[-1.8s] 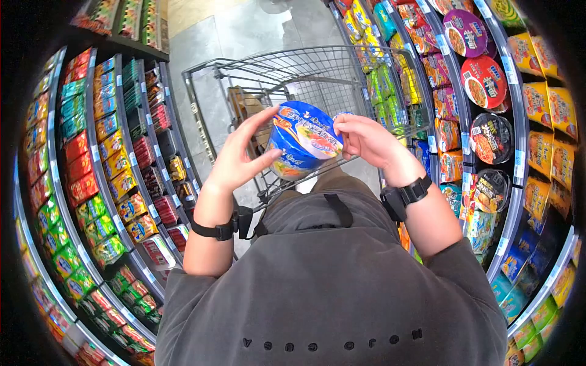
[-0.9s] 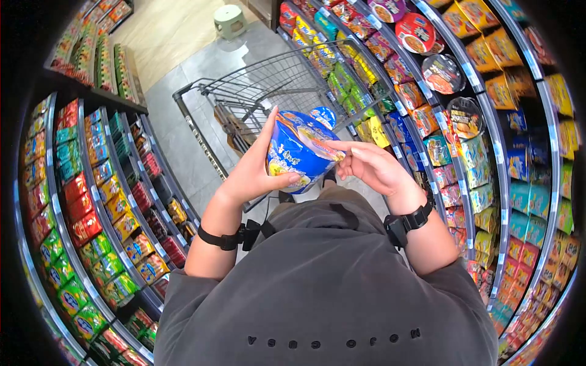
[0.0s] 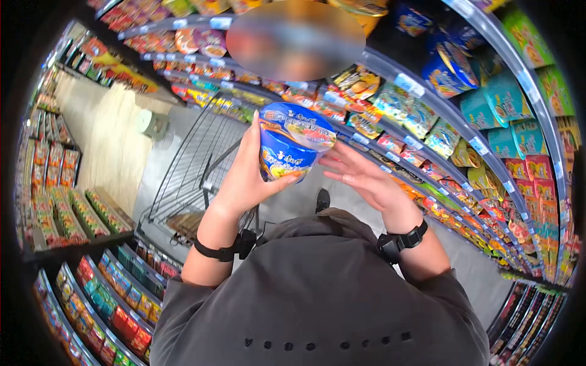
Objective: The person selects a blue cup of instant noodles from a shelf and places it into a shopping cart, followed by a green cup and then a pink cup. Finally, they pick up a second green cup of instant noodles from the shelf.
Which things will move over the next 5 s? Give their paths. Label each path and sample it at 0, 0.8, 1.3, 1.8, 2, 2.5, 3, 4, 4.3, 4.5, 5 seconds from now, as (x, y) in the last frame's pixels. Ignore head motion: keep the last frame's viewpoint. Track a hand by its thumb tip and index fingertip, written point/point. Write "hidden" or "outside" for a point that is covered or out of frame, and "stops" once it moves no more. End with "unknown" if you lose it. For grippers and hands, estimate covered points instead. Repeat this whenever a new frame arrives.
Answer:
blue instant noodle cup: (293, 142) (411, 59) (412, 41) (408, 39) stops
left hand: (295, 180)/(254, 113) (400, 96)/(386, 46) (409, 74)/(392, 35) (402, 65)/(390, 28) (402, 64)/(389, 29) (403, 60)/(390, 27) (397, 58)/(391, 33) (333, 93)/(326, 62) unknown
right hand: (345, 177)/(331, 139) (445, 129)/(444, 83) (443, 107)/(439, 69) (437, 96)/(440, 61) (438, 97)/(440, 62) unknown

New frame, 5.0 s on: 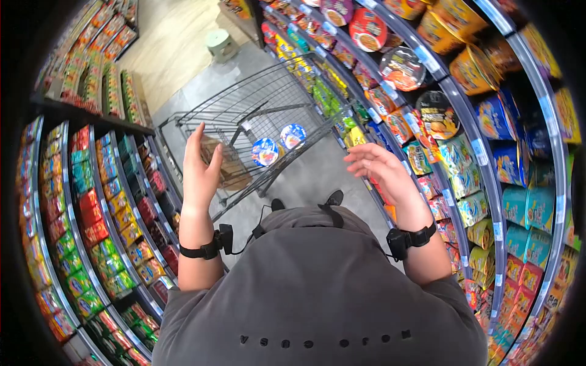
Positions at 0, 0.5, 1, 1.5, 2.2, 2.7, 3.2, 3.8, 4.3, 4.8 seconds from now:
blue instant noodle cup: (265, 152) (265, 152) (265, 152) (265, 152) (267, 155) (263, 155) (234, 142) (206, 162) (235, 172) (355, 175)
left hand: (218, 147)/(203, 124) (168, 182)/(154, 166) (174, 177)/(164, 160) (200, 160)/(195, 147) (259, 154)/(255, 153) (254, 151)/(250, 151) (212, 136)/(207, 124) (187, 176)/(171, 143) (220, 180)/(199, 131) (365, 192)/(351, 115)
right hand: (365, 161)/(351, 152) (275, 173)/(265, 165) (272, 173)/(266, 165) (266, 133)/(263, 133) (270, 150)/(270, 153) (267, 149)/(268, 154) (245, 123)/(243, 129) (218, 133)/(209, 139) (265, 156)/(247, 157) (416, 202)/(399, 187)

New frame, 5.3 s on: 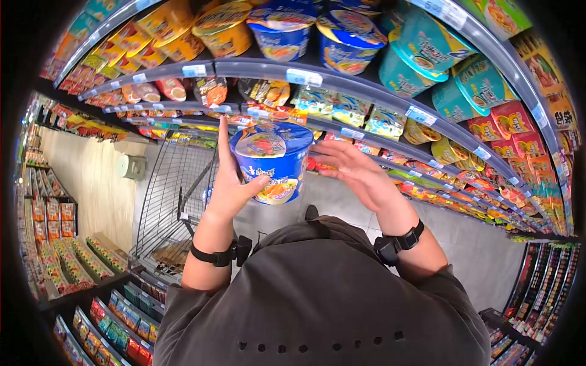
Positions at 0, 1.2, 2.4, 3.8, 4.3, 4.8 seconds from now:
blue instant noodle cup: (272, 161) (263, 9) (282, 10) outside stops
left hand: (270, 176)/(224, 119) (255, 27)/outside (266, 5)/outside (174, 172)/(146, 147) (124, 245)/(105, 233) (114, 288)/(104, 281)
right hand: (341, 166)/(323, 144) (327, 73)/(318, 18) (347, 42)/(338, 7) (362, 174)/(335, 157) (232, 220)/(218, 208) (147, 246)/(145, 240)

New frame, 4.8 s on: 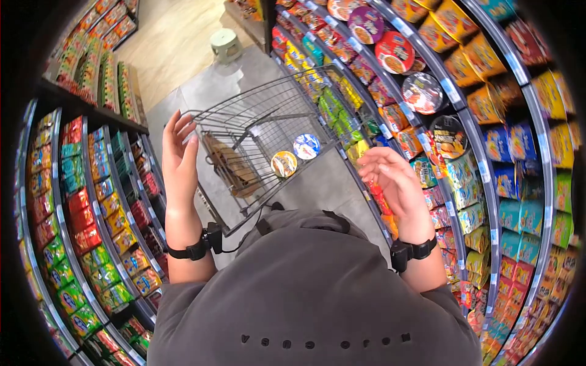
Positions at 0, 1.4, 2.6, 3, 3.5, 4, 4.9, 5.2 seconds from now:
blue instant noodle cup: (306, 146) (306, 146) (301, 136) (280, 123) (243, 133) (244, 157) (339, 163) (397, 199)
left hand: (194, 136)/(180, 112) (285, 143)/(283, 142) (287, 137)/(287, 134) (257, 122)/(258, 112) (234, 147)/(218, 115) (245, 187)/(219, 129) (337, 191)/(324, 125) (397, 230)/(393, 163)
right hand: (382, 166)/(366, 153) (324, 135)/(323, 138) (310, 136)/(310, 141) (299, 119)/(300, 126) (275, 109)/(277, 116) (293, 136)/(285, 144) (398, 224)/(383, 177) (429, 268)/(426, 220)

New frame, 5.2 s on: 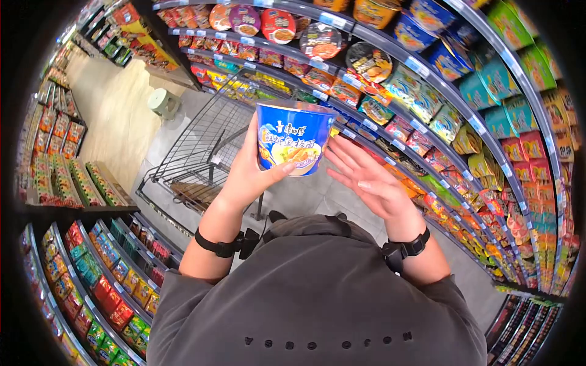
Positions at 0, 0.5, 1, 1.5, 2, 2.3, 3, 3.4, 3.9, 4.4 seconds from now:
blue instant noodle cup: (292, 138) (418, 159) (454, 172) (456, 138) (481, 69) (473, 55) (460, 57) (465, 53) (459, 54) (468, 47)
left hand: (294, 164)/(268, 111) (406, 188)/(382, 124) (439, 198)/(428, 144) (450, 173)/(440, 118) (468, 99)/(460, 59) (462, 75)/(451, 40) (458, 69)/(445, 39) (456, 62)/(446, 37) (453, 59)/(446, 32) (453, 62)/(449, 33)
right hand: (362, 184)/(337, 138) (456, 214)/(440, 169) (479, 219)/(467, 182) unknown

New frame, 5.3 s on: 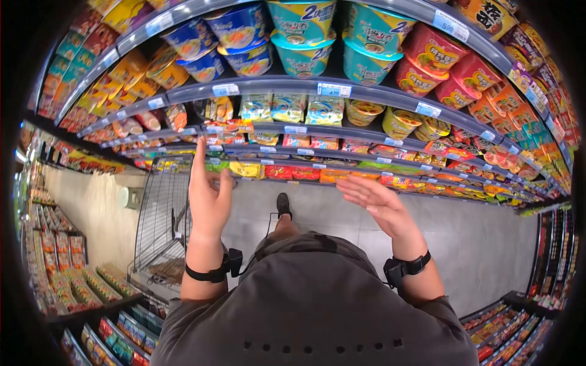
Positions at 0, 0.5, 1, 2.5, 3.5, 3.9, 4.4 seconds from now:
left hand: (226, 171)/(199, 140) (198, 213)/(167, 189) (149, 259)/(125, 246) (139, 329)/(127, 326) (132, 272)/(125, 269) (169, 248)/(170, 247) (198, 244)/(198, 245)
right hand: (369, 210)/(349, 175) (346, 231)/(321, 201) (246, 252)/(229, 228) (140, 314)/(138, 303) (132, 238)/(135, 238) (164, 228)/(167, 231) (189, 234)/(193, 236)

